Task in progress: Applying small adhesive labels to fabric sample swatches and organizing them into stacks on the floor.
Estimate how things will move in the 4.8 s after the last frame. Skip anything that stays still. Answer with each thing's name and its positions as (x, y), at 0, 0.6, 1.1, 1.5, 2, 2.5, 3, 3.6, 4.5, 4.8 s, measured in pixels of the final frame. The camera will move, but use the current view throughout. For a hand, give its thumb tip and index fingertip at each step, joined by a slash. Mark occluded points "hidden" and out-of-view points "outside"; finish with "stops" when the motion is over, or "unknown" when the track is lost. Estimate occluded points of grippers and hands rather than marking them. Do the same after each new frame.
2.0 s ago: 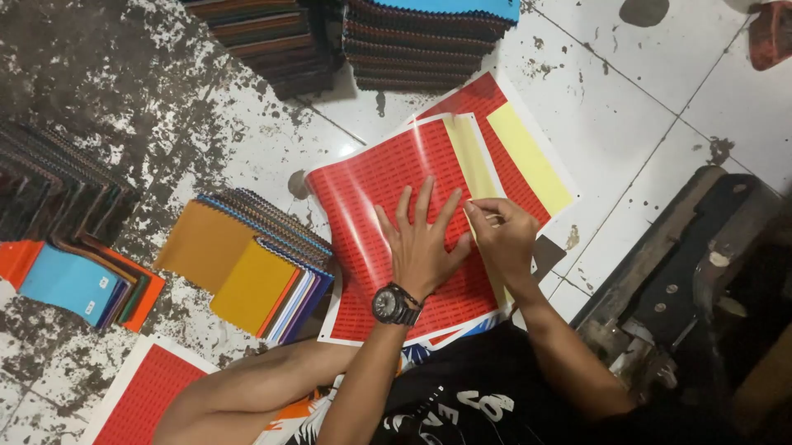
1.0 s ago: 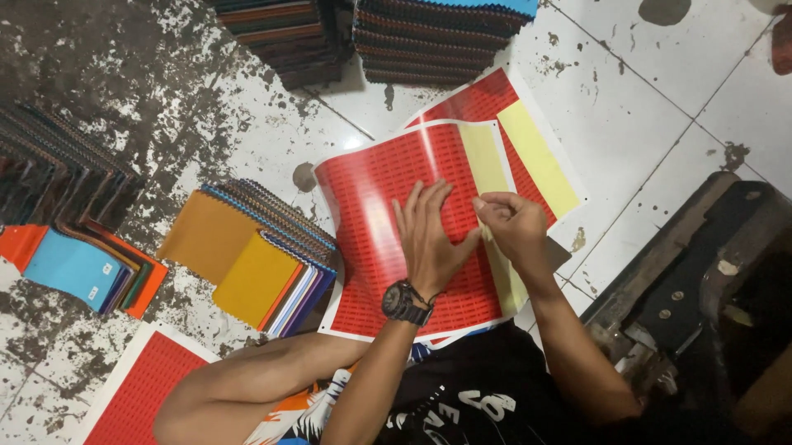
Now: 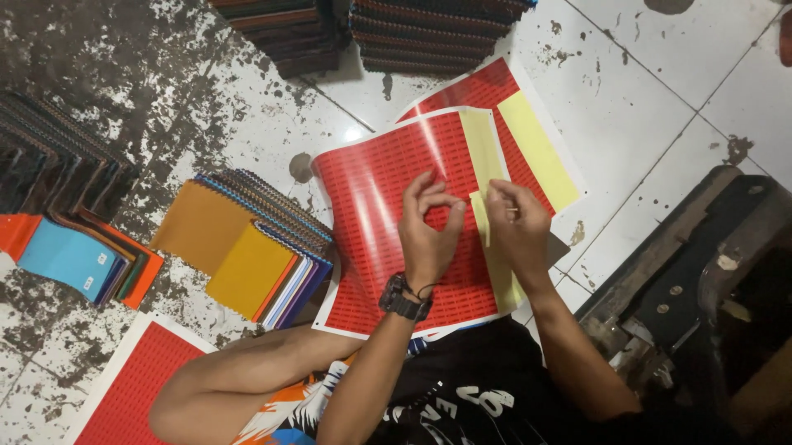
small red label: hidden hidden hidden hidden hidden (463, 195) (414, 203) (163, 313) (148, 294) (145, 286)
small red label: hidden hidden hidden hidden hidden hidden hidden (72, 296) (51, 293) (55, 288)
left hand: (461, 206)/(429, 173) (471, 213)/(431, 166) (457, 204)/(406, 166) (462, 198)/(423, 147) (462, 198)/(437, 154) (453, 201)/(380, 157) (416, 212)/(337, 174) (136, 352)/(167, 307) (88, 343)/(147, 293) (86, 325)/(143, 282)
right hand: (490, 195)/(493, 184) (468, 192)/(473, 189) (479, 196)/(484, 180) (462, 188)/(471, 179) (463, 187)/(469, 179) (471, 187)/(470, 184) (425, 209)/(424, 206) (285, 230)/(268, 213) (175, 277)/(172, 274) (173, 280)/(174, 271)

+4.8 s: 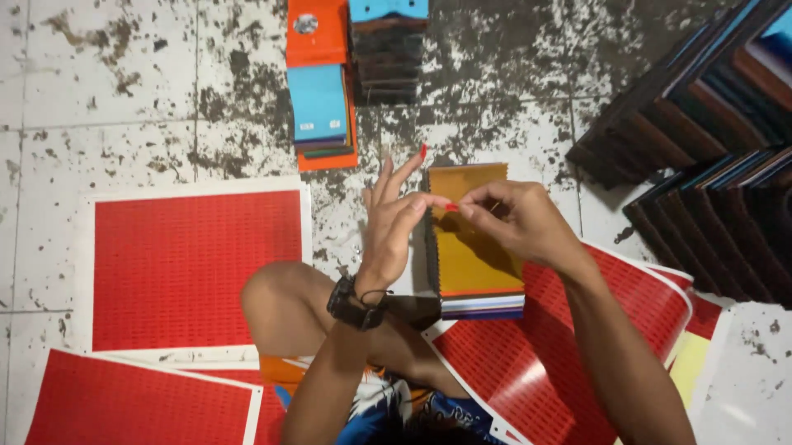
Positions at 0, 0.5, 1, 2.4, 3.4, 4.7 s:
small red label: (452, 206) (441, 180) (439, 178) hidden hidden hidden
small red label: (423, 151) hidden hidden (429, 179) (434, 171) hidden
left hand: (423, 196)/(450, 201) (436, 195)/(420, 169) (431, 195)/(429, 184) (405, 192)/(402, 150) (437, 177)/(433, 163) (403, 170)/(408, 137)
right hand: (463, 220)/(461, 213) (452, 184)/(451, 184) (448, 185)/(445, 185) (454, 205)/(450, 192) (448, 190)/(444, 187) (456, 189)/(454, 184)

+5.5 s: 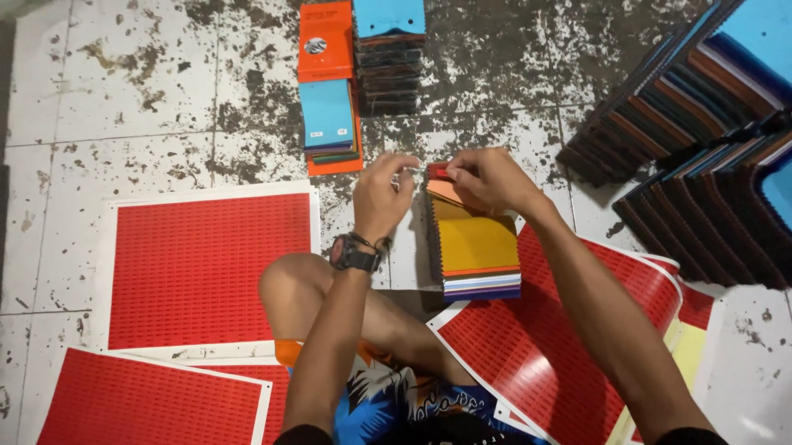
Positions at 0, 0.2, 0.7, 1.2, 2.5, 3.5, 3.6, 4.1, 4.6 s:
small red label: hidden hidden hidden (394, 169) (432, 170) (437, 177) hidden hidden hidden
left hand: (407, 175)/(419, 167) (408, 184)/(426, 173) (422, 181)/(434, 177) (391, 178)/(395, 142) (434, 173)/(428, 157) (417, 174)/(423, 165) (416, 175)/(424, 164) (422, 183)/(429, 171) (458, 239)/(444, 212)
right hand: (453, 179)/(449, 181) (448, 177)/(444, 177) (453, 172)/(454, 160) (454, 180)/(462, 180) (444, 183)/(441, 182) (455, 181)/(461, 177) (449, 176)/(455, 168) (489, 259)/(481, 256) (467, 284)/(471, 262)

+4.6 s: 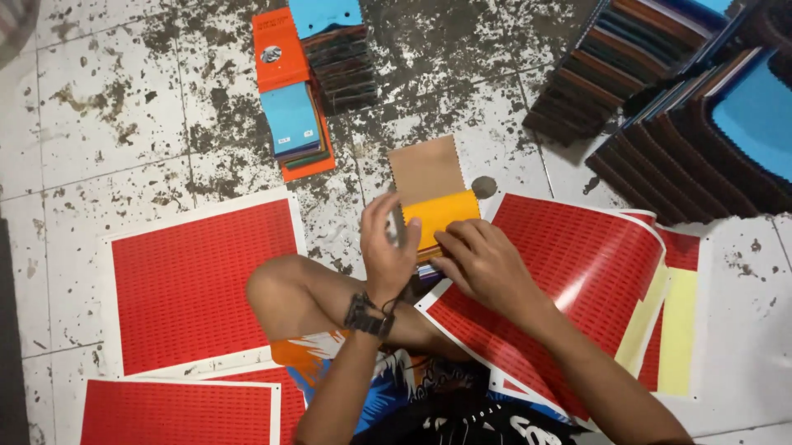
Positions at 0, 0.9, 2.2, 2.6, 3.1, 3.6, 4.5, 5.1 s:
red adhesive label sheet: (548, 294) (548, 294) (548, 294) (550, 292) (531, 296) (520, 290) stops
left hand: (416, 218)/(401, 194) (420, 226)/(390, 189) (500, 341)/(498, 339) (624, 331)/(639, 288) (601, 321)/(596, 275) (609, 304)/(636, 273) (610, 311)/(635, 275) (610, 311)/(635, 274)
right hand: (436, 261)/(437, 239) (456, 212)/(471, 171) (554, 256)/(550, 243) (667, 310)/(675, 297) (645, 308)/(646, 293) (623, 284)/(634, 284) (618, 286)/(631, 289) (625, 286)/(636, 285)

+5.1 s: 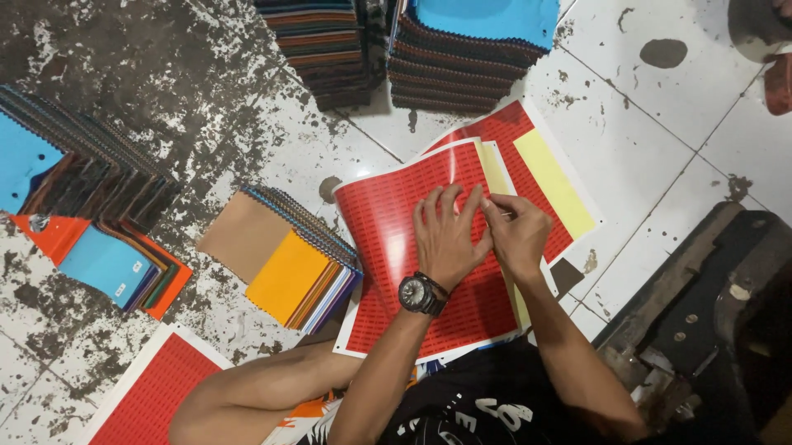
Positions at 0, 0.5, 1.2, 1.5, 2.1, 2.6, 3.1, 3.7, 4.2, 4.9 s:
left hand: (485, 230)/(479, 189) (485, 231)/(478, 190) (481, 206)/(466, 187) (484, 226)/(468, 183) (484, 202)/(450, 174) (475, 206)/(446, 153) (476, 200)/(447, 147) (469, 187)/(422, 146) (467, 177)/(432, 125) (474, 178)/(430, 130)
right hand: (481, 201)/(490, 194) (490, 197)/(492, 193) (477, 196)/(486, 189) (476, 199)/(490, 192) (491, 200)/(487, 195) (475, 187)/(486, 178) (475, 181)/(480, 173) (479, 195)/(479, 180) (480, 176)/(483, 173) (490, 195)/(486, 173)

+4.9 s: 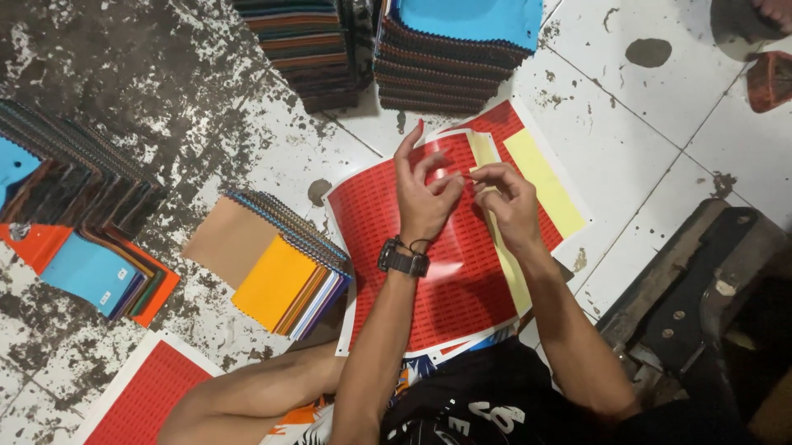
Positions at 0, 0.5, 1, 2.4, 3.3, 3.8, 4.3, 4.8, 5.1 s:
red adhesive label sheet: (424, 245) (424, 247) (424, 248) (405, 276) stops
stack of yellow and brown fabric swatches: (269, 263) (269, 263) (269, 263) (269, 263) (269, 263) (269, 263) (273, 268) (269, 273) (261, 280)
small red label: hidden hidden hidden (181, 270) (191, 258) (197, 255) hidden hidden hidden
small red label: (421, 124) (393, 126) hidden (110, 264) (170, 269) (173, 271) (176, 272) (179, 274) (192, 270)
left hand: (462, 179)/(417, 131) (431, 178)/(391, 139) (437, 187)/(405, 145) (185, 303)/(178, 275) (198, 271)/(158, 260) (194, 279)/(183, 270) (195, 285)/(196, 266) (173, 295)/(134, 272) (185, 283)/(151, 259)
right hand: (478, 195)/(475, 173) (498, 181)/(494, 162) (468, 161)/(467, 151) (293, 227)/(276, 197) (205, 256)/(204, 253) (212, 247)/(213, 245) (211, 233)/(197, 225) (215, 266)/(226, 259) (202, 273)/(199, 268)

